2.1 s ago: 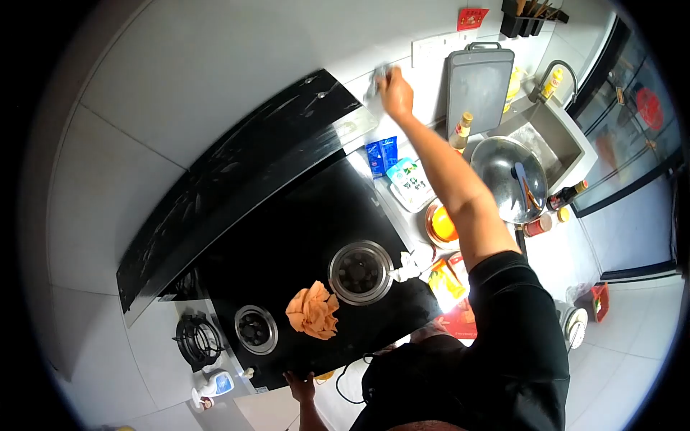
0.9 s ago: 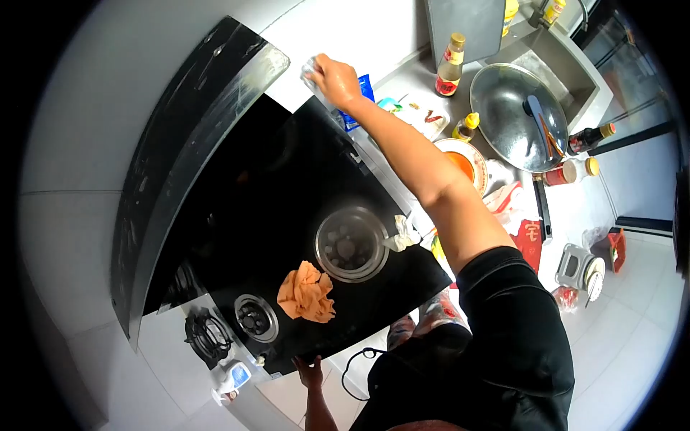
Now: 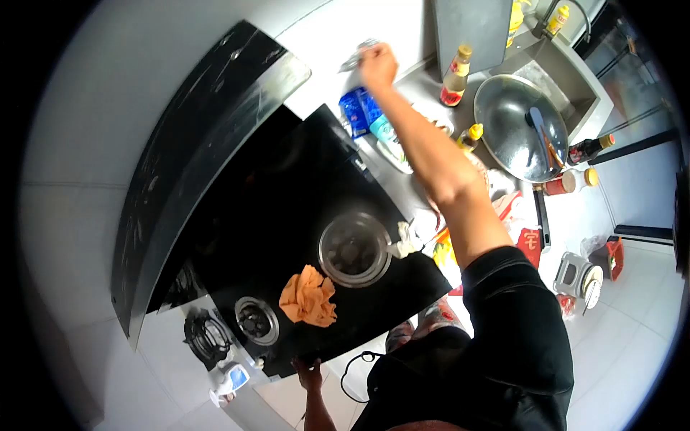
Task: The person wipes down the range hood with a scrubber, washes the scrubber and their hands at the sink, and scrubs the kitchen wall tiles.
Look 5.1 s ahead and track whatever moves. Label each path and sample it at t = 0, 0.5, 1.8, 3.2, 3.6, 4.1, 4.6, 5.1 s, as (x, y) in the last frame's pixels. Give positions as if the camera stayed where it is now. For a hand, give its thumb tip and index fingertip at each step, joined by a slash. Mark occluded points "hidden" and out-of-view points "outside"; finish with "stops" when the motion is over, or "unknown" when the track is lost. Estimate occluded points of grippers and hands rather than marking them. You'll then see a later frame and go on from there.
silver mesh scrubber cloth: (358, 56) (394, 51) outside outside outside outside outside outside
right hand: (358, 54)/(363, 58) (394, 47)/(401, 49) outside outside outside outside outside outside

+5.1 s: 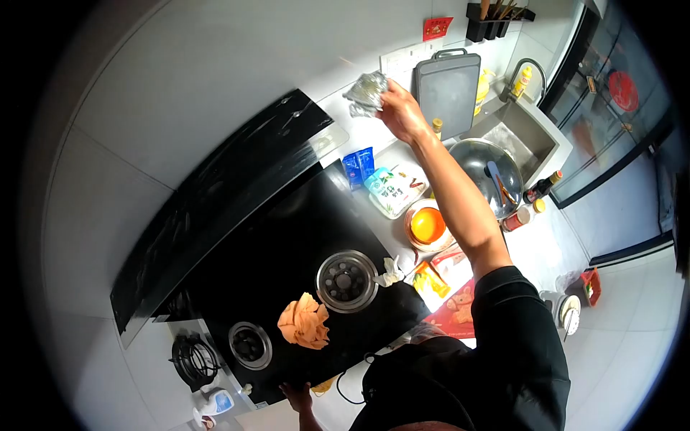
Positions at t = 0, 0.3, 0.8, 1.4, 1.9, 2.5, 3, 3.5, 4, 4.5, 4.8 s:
silver mesh scrubber cloth: (367, 93) (393, 135) (424, 299) (374, 362) (412, 337) (419, 328) (412, 327) (417, 310) (457, 237) (457, 226) (466, 209)
left hand: (310, 385)/(283, 383) (309, 384)/(283, 383) (302, 386)/(297, 383) (371, 369)/(370, 358) (407, 337)/(402, 337) (382, 362)/(378, 356) (356, 370)/(357, 372) (351, 368)/(353, 371) (367, 371)/(368, 372) (358, 364)/(356, 364) (356, 357)/(350, 355)
right hand: (379, 94)/(370, 83) (413, 132)/(395, 113) (433, 295)/(422, 283) (399, 356)/(393, 352) (437, 340)/(432, 339) (426, 324)/(412, 322) (416, 326)/(406, 319) (423, 310)/(412, 299) (457, 235)/(445, 222) (458, 222)/(446, 213) (466, 202)/(459, 195)

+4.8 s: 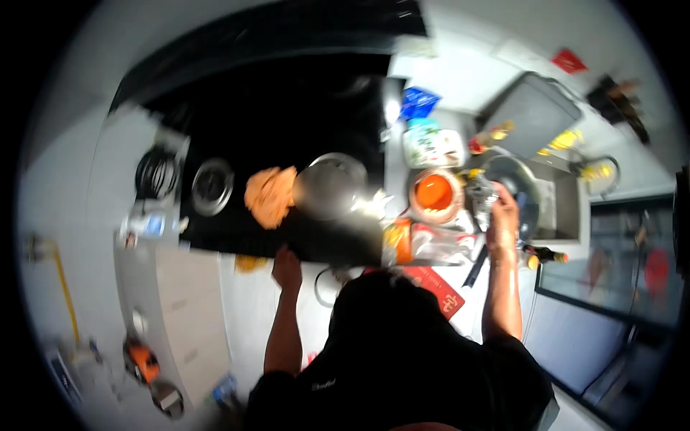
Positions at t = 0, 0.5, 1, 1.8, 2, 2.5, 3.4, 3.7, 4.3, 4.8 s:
silver mesh scrubber cloth: (483, 198) (531, 138) (595, 57) hidden hidden hidden (590, 25) (612, 61) (602, 53) (505, 10)
left hand: (292, 253)/(289, 248) (309, 203)/(291, 190) (310, 215)/(293, 199) unknown
right hand: (487, 192)/(485, 183) (537, 134)/(539, 128) (602, 62)/(599, 59) unknown

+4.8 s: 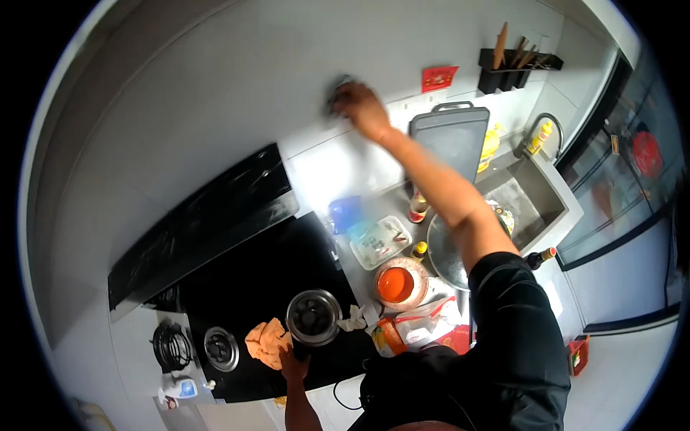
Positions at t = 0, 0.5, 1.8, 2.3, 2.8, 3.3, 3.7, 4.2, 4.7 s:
silver mesh scrubber cloth: (340, 95) (392, 78) (380, 67) (333, 167) (434, 62) (428, 67) (451, 72) (473, 56) (452, 64)
right hand: (345, 104)/(334, 99) (390, 82)/(396, 79) (375, 78)/(377, 78) (339, 163)/(339, 158) (435, 65)/(434, 62) (444, 72)/(443, 67) (456, 77)/(455, 71) (456, 59)/(471, 56) (459, 75)/(459, 71)

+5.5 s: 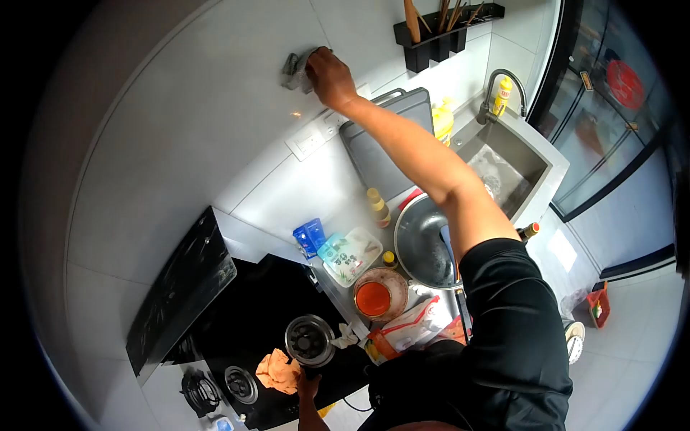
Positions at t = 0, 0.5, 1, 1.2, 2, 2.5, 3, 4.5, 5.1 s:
silver mesh scrubber cloth: (299, 70) (334, 26) (380, 40) (353, 42) (372, 49) (221, 67) (212, 117) (99, 146) (155, 95)
right hand: (317, 64)/(317, 60) (317, 42)/(341, 23) (341, 55)/(366, 43) (325, 62)/(355, 37) (349, 56)/(376, 46) (220, 54)/(225, 47) (212, 128)/(211, 119) (110, 137)/(104, 118) (144, 99)/(143, 97)

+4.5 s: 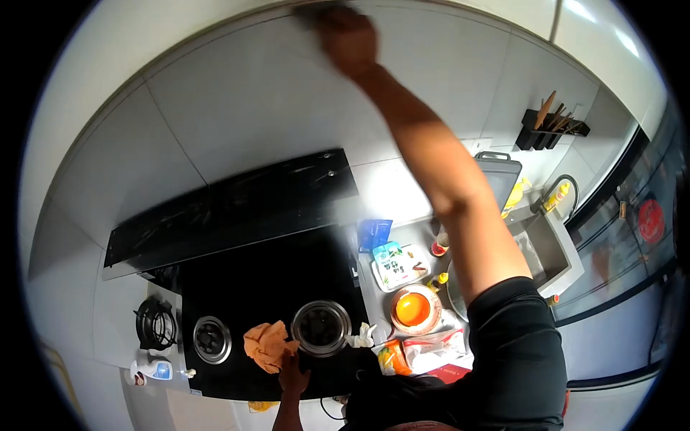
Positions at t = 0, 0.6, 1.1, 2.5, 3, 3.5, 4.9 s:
silver mesh scrubber cloth: (318, 15) (407, 34) (377, 25) (281, 85) (308, 233) (271, 374) (220, 398)
left hand: (310, 370)/(295, 352) (309, 373)/(295, 352) (309, 371)/(296, 351) (308, 373)/(293, 354) (300, 368)/(291, 358) (273, 386)/(271, 375) (184, 417)/(180, 412)
right hand: (336, 19)/(350, 2) (395, 27)/(395, 25) (394, 31)/(406, 20) (300, 91)/(294, 90) (315, 221)/(295, 214) (266, 363)/(260, 363) (212, 389)/(211, 386)

